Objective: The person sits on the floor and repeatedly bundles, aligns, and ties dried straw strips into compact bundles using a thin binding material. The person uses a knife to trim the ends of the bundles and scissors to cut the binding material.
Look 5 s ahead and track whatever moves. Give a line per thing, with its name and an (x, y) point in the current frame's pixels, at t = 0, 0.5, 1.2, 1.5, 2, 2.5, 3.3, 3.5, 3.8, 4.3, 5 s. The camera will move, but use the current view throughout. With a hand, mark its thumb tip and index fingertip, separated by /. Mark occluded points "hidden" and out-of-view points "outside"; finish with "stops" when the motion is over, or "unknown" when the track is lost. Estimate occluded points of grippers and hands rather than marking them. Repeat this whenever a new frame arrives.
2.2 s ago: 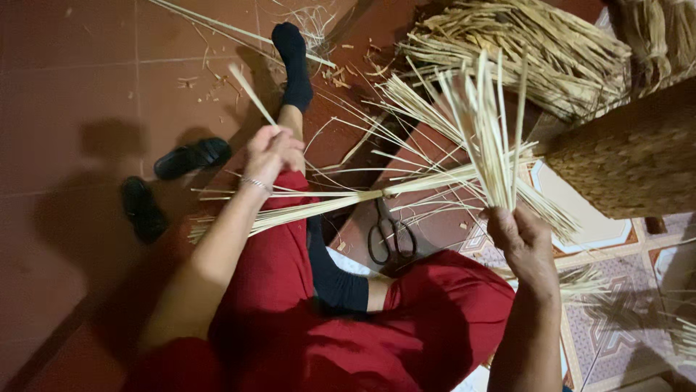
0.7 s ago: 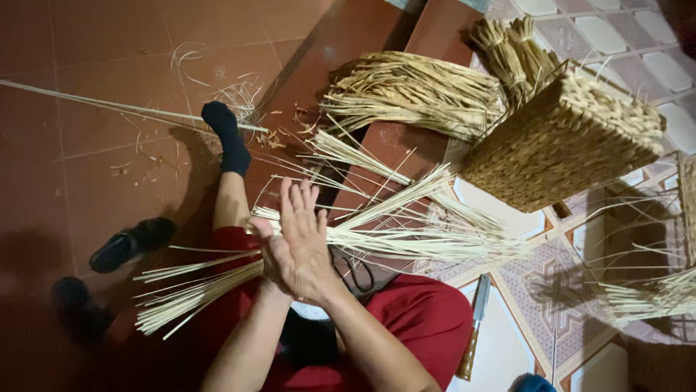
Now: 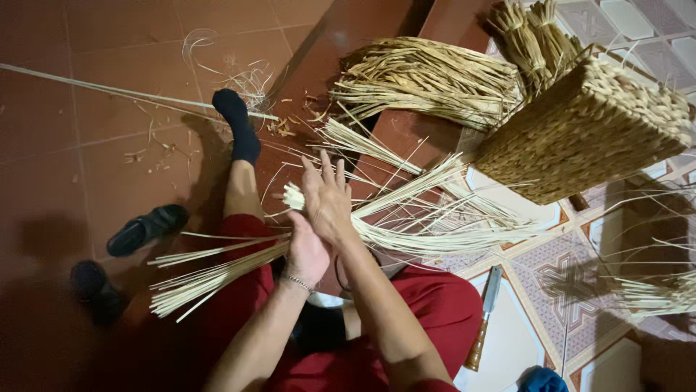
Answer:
loose bundle of pale straw strips: (386, 235) (379, 239) (355, 259) (346, 252) (353, 249) (341, 230) (339, 219) (351, 234) (342, 245) (333, 241) (336, 249)
left hand: (283, 212)/(318, 190) (272, 217)/(306, 192) (235, 234)/(268, 192) (225, 217)/(261, 191) (238, 222)/(269, 187) (237, 180)/(272, 189) (303, 195)/(322, 188) (298, 207)/(329, 197) (264, 215)/(297, 186) (256, 218)/(296, 194) (263, 225)/(294, 206)
right hand: (297, 181)/(304, 155) (289, 192)/(300, 161) (247, 223)/(249, 205) (242, 229)/(248, 198) (250, 225)/(245, 203) (326, 245)/(335, 194) (321, 216)/(339, 180) (312, 198)/(329, 171) (284, 225)/(291, 194) (278, 228)/(283, 203) (279, 219)/(289, 198)

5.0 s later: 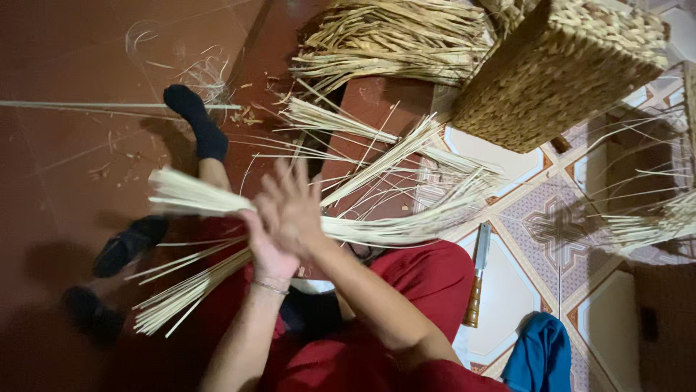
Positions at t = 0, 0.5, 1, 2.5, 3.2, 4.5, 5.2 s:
loose bundle of pale straw strips: (321, 226) (323, 226) (308, 192) (303, 170) (317, 148) (324, 145) (300, 171)
left hand: (239, 215)/(272, 191) (240, 192)/(290, 180) (236, 172)/(259, 152) (311, 185)/(310, 170) (222, 163)/(237, 152) (121, 207)/(139, 195) (216, 164)/(204, 146)
right hand: (256, 206)/(264, 183) (257, 207)/(277, 156) (345, 211)/(343, 194) (335, 189)/(334, 194) (352, 172)/(351, 182) (356, 169)/(351, 175) (349, 191)/(347, 192)

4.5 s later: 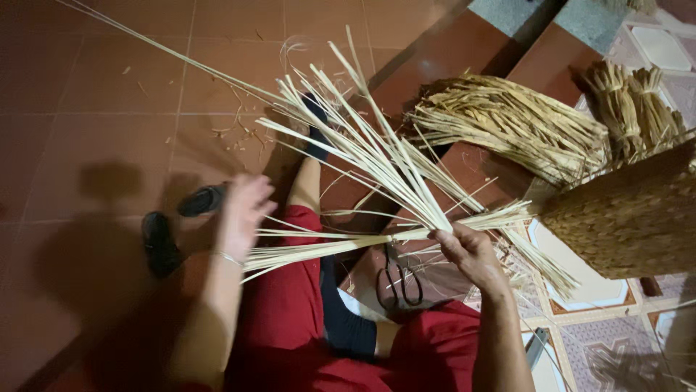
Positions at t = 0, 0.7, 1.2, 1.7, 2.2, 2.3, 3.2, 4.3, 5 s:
loose bundle of pale straw strips: (419, 201) (392, 215) (394, 215) (386, 226) (383, 226) (383, 227) (414, 213) (320, 230) (333, 229)
left hand: (238, 181)/(250, 175) (333, 182)/(328, 163) (342, 214)/(344, 202) (313, 145)/(305, 126) (316, 155)/(315, 164) (316, 162)/(314, 171) (292, 219)/(286, 198) (320, 233)/(378, 209) (330, 207)/(369, 188)
right hand: (440, 235)/(431, 237) (424, 251)/(420, 250) (424, 246)/(418, 242) (415, 253)/(413, 248) (415, 255)/(413, 252) (417, 255)/(415, 254) (435, 241)/(433, 237) (330, 244)/(359, 214) (323, 252)/(364, 198)

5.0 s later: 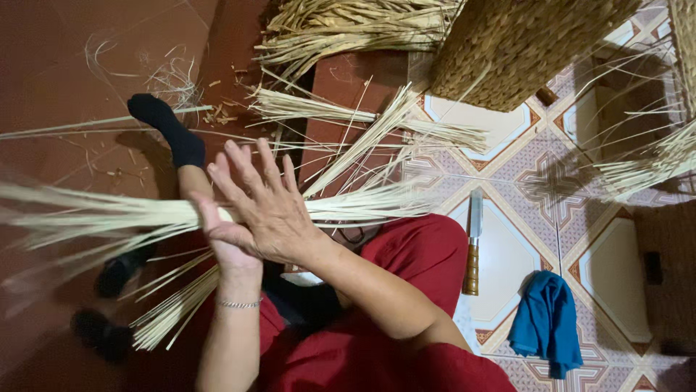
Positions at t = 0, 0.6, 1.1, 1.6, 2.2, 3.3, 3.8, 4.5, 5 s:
loose bundle of pale straw strips: (207, 213) (199, 232) (210, 218) (200, 213) (151, 253) (142, 250) (129, 258) (64, 266) (80, 270)
left hand: (186, 195)/(223, 151) (58, 238)/(96, 248) (157, 205)/(175, 197) (164, 199)/(180, 166) (93, 270)/(126, 174) (97, 262)/(136, 191) (76, 268)/(105, 192) outside/(44, 246) (134, 208)/(163, 169)
right hand: (212, 240)/(214, 165) (349, 193)/(341, 188) (334, 184)/(343, 186) (236, 241)/(221, 182) (146, 260)/(138, 208) (127, 244)/(131, 209) (114, 276)/(82, 213) (237, 234)/(239, 216) (200, 228)/(191, 174)

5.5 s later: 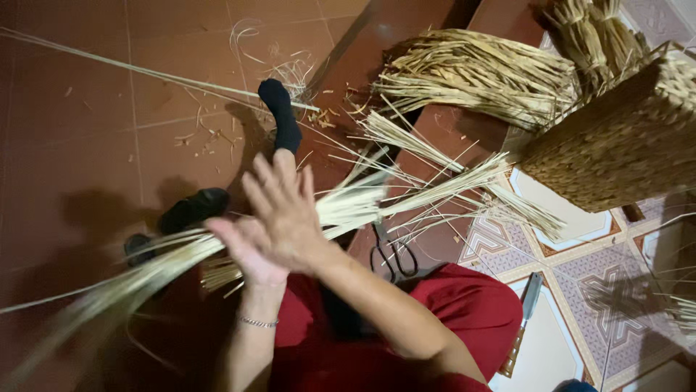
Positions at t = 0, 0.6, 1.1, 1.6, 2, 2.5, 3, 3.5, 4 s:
loose bundle of pale straw strips: (207, 243) (203, 215) (200, 209) (220, 212) (234, 176) (232, 209) (212, 209) (233, 186) (286, 163)
left hand: (206, 220)/(260, 164) (227, 206)/(275, 163) (236, 201)/(285, 160) (254, 179)/(299, 161) (317, 183)/(339, 164) (309, 190)/(337, 172) (269, 195)/(305, 162) (278, 191)/(301, 166) (279, 149)/(290, 129)
right hand: (239, 224)/(248, 172) (254, 231)/(261, 188) (265, 230)/(270, 182) (317, 208)/(329, 152) (330, 211)/(339, 206) (317, 195)/(322, 157) (290, 196)/(296, 159) (301, 219)/(299, 201) (359, 194)/(358, 208)

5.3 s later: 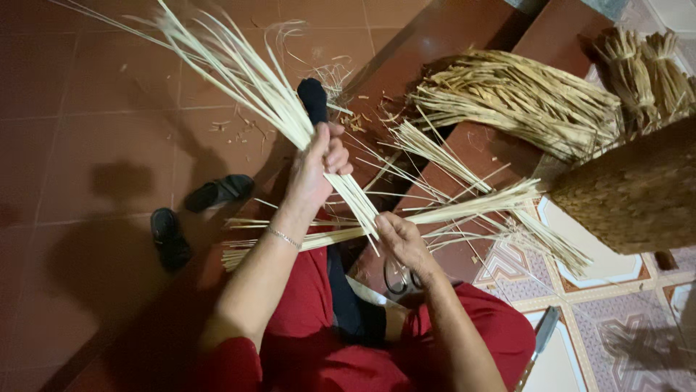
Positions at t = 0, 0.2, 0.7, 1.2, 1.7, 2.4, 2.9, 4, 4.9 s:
loose bundle of pale straw strips: (294, 125) (317, 119) (324, 127) (320, 125) (309, 122) (551, 178) (676, 261) (396, 209) (342, 249)
left hand: (319, 124)/(338, 132) (338, 112)/(356, 122) (324, 91)/(347, 99) (318, 90)/(342, 96) (305, 77)/(328, 83) (643, 177)/(637, 160) outside (477, 236)/(478, 247) (358, 270)/(366, 269)
right hand: (379, 221)/(370, 227) (380, 229)/(371, 213) (420, 223)/(419, 206) (379, 247)/(386, 246) (404, 275)/(415, 275) (482, 240)/(473, 234) (528, 284)/(540, 276) (514, 244)/(525, 263) (455, 232)/(460, 229)

